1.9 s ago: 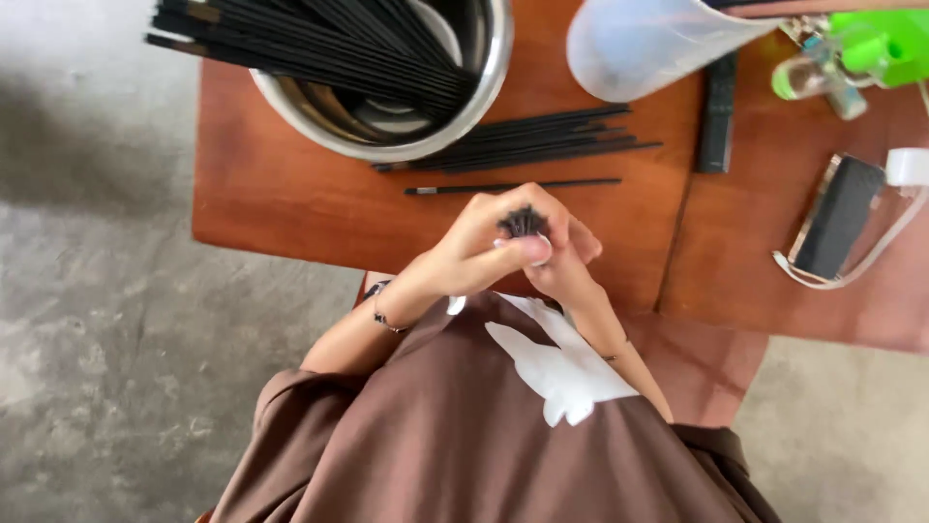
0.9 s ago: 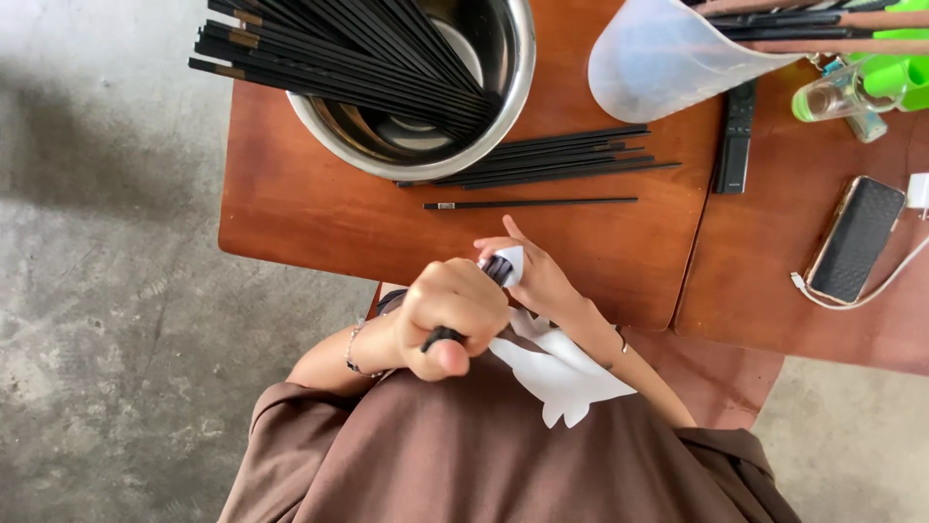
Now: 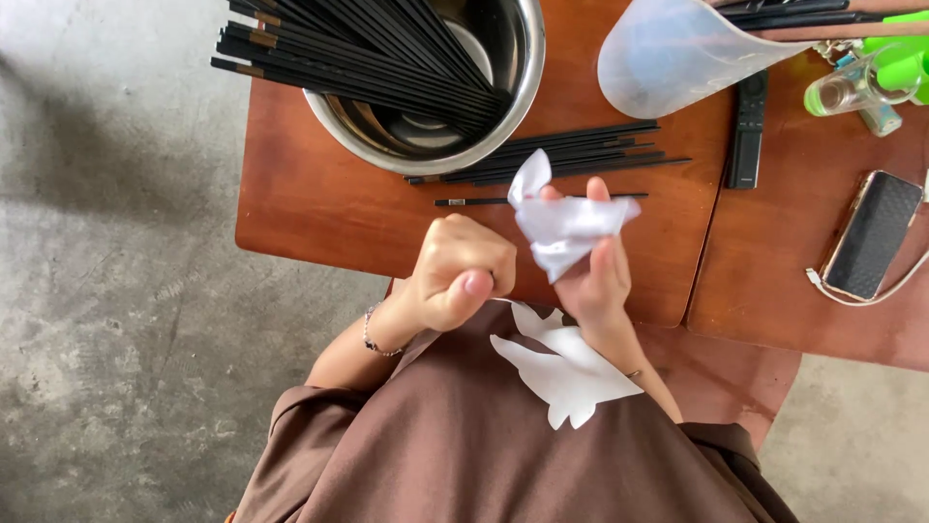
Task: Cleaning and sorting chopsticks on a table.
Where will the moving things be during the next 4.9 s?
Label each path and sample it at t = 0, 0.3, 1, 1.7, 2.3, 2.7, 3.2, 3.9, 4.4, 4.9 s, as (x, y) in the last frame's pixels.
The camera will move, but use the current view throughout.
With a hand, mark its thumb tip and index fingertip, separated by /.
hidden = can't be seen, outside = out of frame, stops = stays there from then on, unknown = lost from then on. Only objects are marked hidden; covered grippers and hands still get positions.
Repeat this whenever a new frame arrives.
white wiping cloth: (563, 224) (516, 215) (585, 248) (608, 261) (784, 286) (751, 295) (716, 264) (698, 259) (696, 251) (706, 247)
bundle of black chopsticks: (476, 280) (476, 271) (596, 245) (659, 219) (449, 150) (368, 74) hidden hidden hidden hidden
left hand: (489, 274)/(480, 293) (452, 259)/(464, 286) (541, 272)/(580, 181) (566, 280)/(568, 256) (384, 190)/(360, 160) (336, 100)/(361, 42) (430, 129)/(437, 66) (517, 214)/(523, 165) (499, 199)/(513, 176) (430, 207)/(436, 190)
right hand: (605, 245)/(587, 188) (498, 259)/(483, 248) (543, 247)/(557, 256) (678, 210)/(665, 239) outside/(880, 310) (847, 249)/(799, 286) (760, 236)/(734, 193) (672, 222)/(658, 209) (634, 183)/(632, 162) (641, 180)/(643, 160)

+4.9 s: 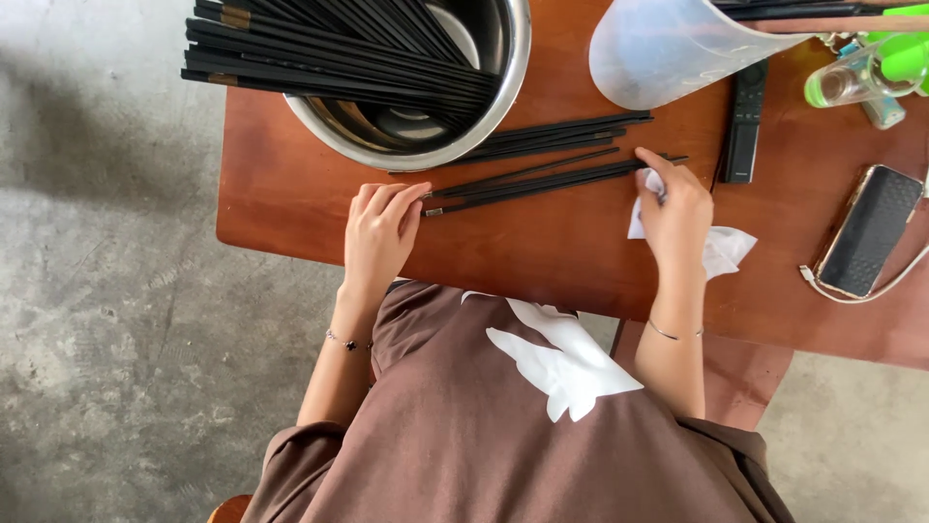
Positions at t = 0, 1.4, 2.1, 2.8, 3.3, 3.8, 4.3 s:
white wiping cloth: (704, 243) (634, 336) (553, 305) (535, 294) (556, 283) (592, 278) (654, 232)
small bunch of black chopsticks: (552, 180) (631, 212) (590, 204) (540, 207) (574, 209) (575, 194) (574, 111)
left hand: (422, 202)/(428, 184) (551, 189)/(546, 178) (508, 289)/(511, 262) (485, 211)/(474, 171) (507, 242)/(506, 210) (517, 230)/(513, 199) (509, 192)/(509, 178)
right hand: (639, 174)/(642, 152) (624, 313)/(626, 307) (540, 256)/(532, 263) (522, 261)/(495, 250) (571, 232)/(516, 240) (608, 235)/(594, 197) (613, 189)/(630, 175)

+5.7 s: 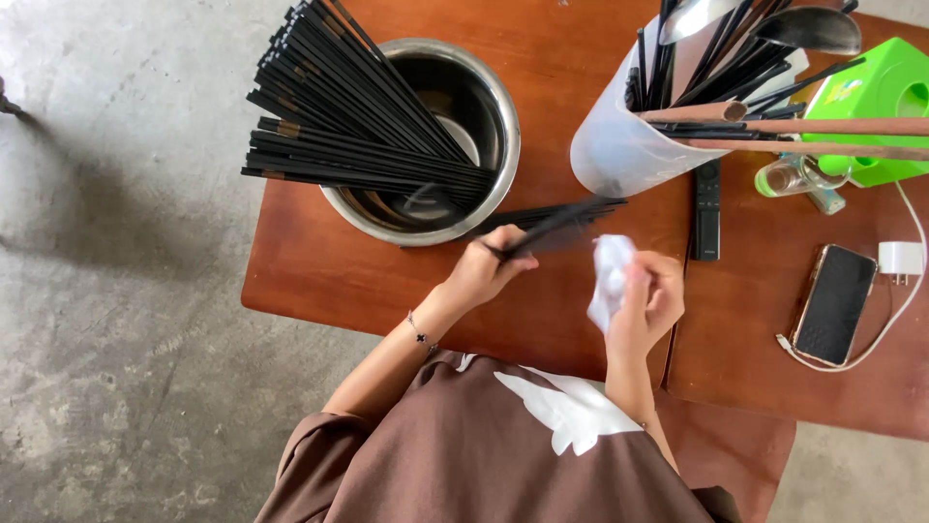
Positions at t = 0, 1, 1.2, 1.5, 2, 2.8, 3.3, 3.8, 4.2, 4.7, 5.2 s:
white wiping cloth: (610, 279) (557, 287) (679, 266) (602, 300) (540, 311) (530, 299) (526, 293) (527, 299) (610, 290) (632, 282) (633, 275)
small bunch of black chopsticks: (549, 230) (617, 240) (605, 282) (630, 282) (608, 286) (521, 329) (336, 183) (375, 158) (365, 164) stops
left hand: (533, 260)/(523, 250) (539, 304)/(535, 315) (537, 321)/(529, 325) (543, 333)/(538, 331) (499, 307)/(506, 259) (520, 348)/(528, 301) (377, 177)/(365, 157) (441, 191)/(451, 127) (475, 246)/(487, 240) (503, 304)/(507, 250) (411, 240)/(405, 228)
right hand: (623, 271)/(624, 261) (570, 267)/(552, 254) (647, 240)/(626, 236) (595, 256)/(591, 238) (523, 287)/(527, 246) (503, 327)/(510, 280) (524, 285)/(516, 290) (527, 284)/(514, 286) (627, 280)/(590, 257) (659, 281)/(619, 246) (657, 273)/(619, 242)

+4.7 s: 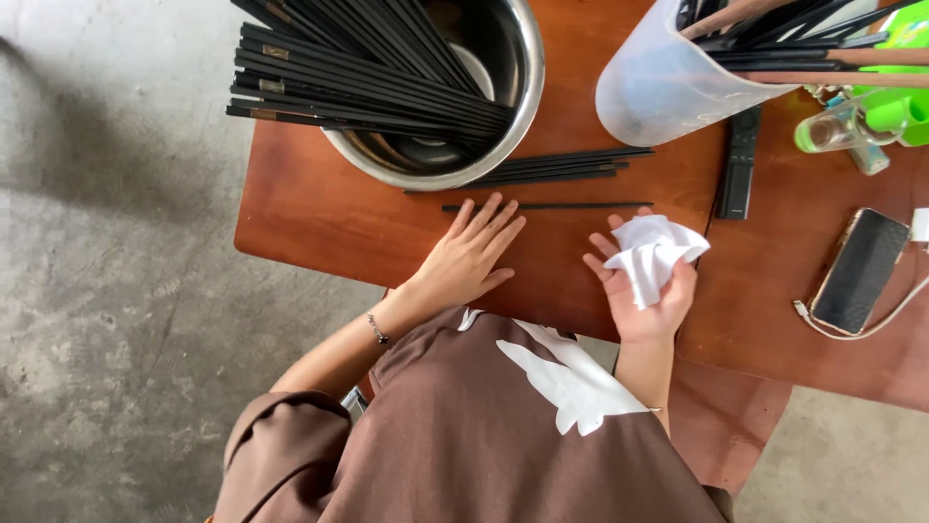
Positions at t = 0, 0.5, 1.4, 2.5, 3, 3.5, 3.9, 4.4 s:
white wiping cloth: (653, 254) (654, 246) (560, 238) (641, 253) (566, 226) (529, 268) (581, 269) (607, 216)
bunch of black chopsticks: (534, 169) (534, 169) (524, 172) (526, 179) (548, 184) (543, 181) (543, 181) (557, 182)
left hand: (510, 272)/(517, 215) (411, 200)/(404, 186) (422, 201)/(428, 184) (426, 216)/(428, 207) (416, 198)/(406, 186) (457, 271)/(455, 256) (424, 201)/(421, 187) (441, 178)/(435, 177)
right hand: (684, 256)/(641, 213) (683, 247)/(642, 209) (556, 238)/(556, 224) (553, 248)/(558, 235) (517, 218)/(514, 194) (525, 237)/(503, 224) (575, 235)/(587, 252) (567, 213)/(573, 180)

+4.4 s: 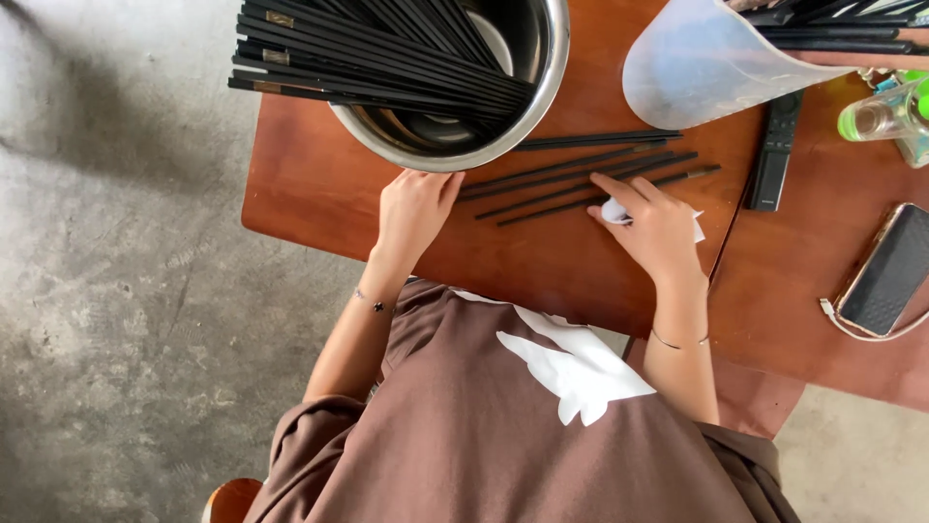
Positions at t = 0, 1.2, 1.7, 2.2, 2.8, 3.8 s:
white wiping cloth: (631, 216) (755, 274) (615, 246) (693, 214) (655, 243) (560, 210)
bunch of black chopsticks: (581, 182) (586, 180) (592, 169) (616, 165) (563, 197) (618, 82)
left hand: (457, 174)/(451, 173) (488, 183)/(508, 145) (482, 216)/(504, 184) (591, 188)/(591, 154) (535, 197)/(544, 179) (632, 145)/(602, 134)
right hand: (589, 212)/(596, 179) (628, 264)/(633, 258) (587, 231)/(603, 204) (670, 199)/(684, 178) (618, 220)/(638, 192) (525, 212)/(552, 175)

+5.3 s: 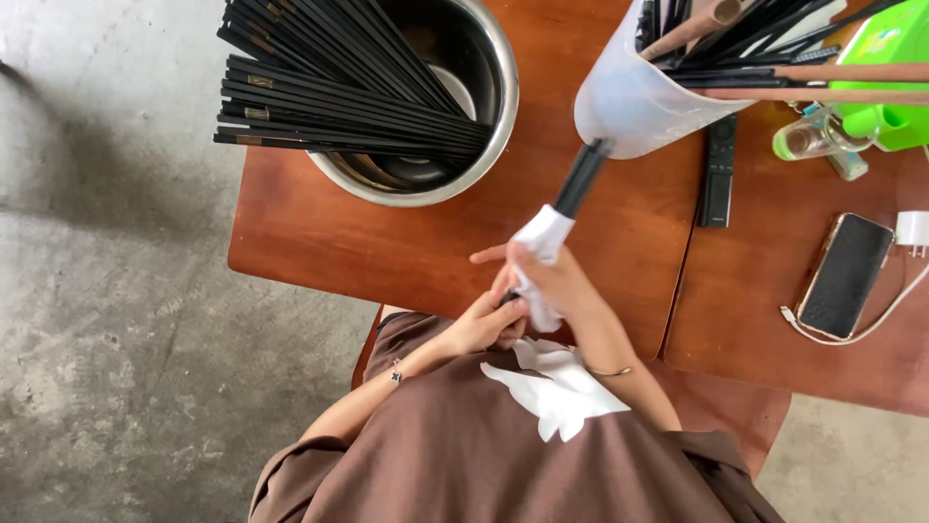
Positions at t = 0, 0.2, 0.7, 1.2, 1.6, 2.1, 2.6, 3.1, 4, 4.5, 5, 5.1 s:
white wiping cloth: (539, 259) (628, 228) (576, 233) (626, 208) (664, 201) (634, 236) (620, 222) (545, 237) (499, 262) (548, 200) (543, 222) (543, 222)
bunch of black chopsticks: (556, 218) (657, 209) (625, 196) (614, 210) (591, 228) (626, 235) (632, 215) (571, 246) (405, 267) (172, 175) (373, 77) (373, 65)
left hand: (521, 301)/(519, 315) (521, 303)/(516, 302) (523, 297)/(512, 302) (505, 287)/(497, 290) (477, 285)/(460, 281) (498, 287)/(480, 277) (502, 275)/(484, 264) (508, 263)/(500, 203) (424, 275)/(432, 281) (51, 241)/(148, 202) (346, 39)/(368, 44) (342, 18)/(365, 23)
right hand: (520, 243)/(518, 274) (611, 219)/(581, 260) (567, 228)/(549, 257) (637, 179)/(608, 223) (666, 170)/(641, 227) (649, 216)/(627, 256) (590, 196)/(590, 243) (517, 221)/(528, 262) (460, 266)/(468, 258) (537, 203)/(537, 222) (540, 222)/(537, 235) (540, 221)/(536, 236)

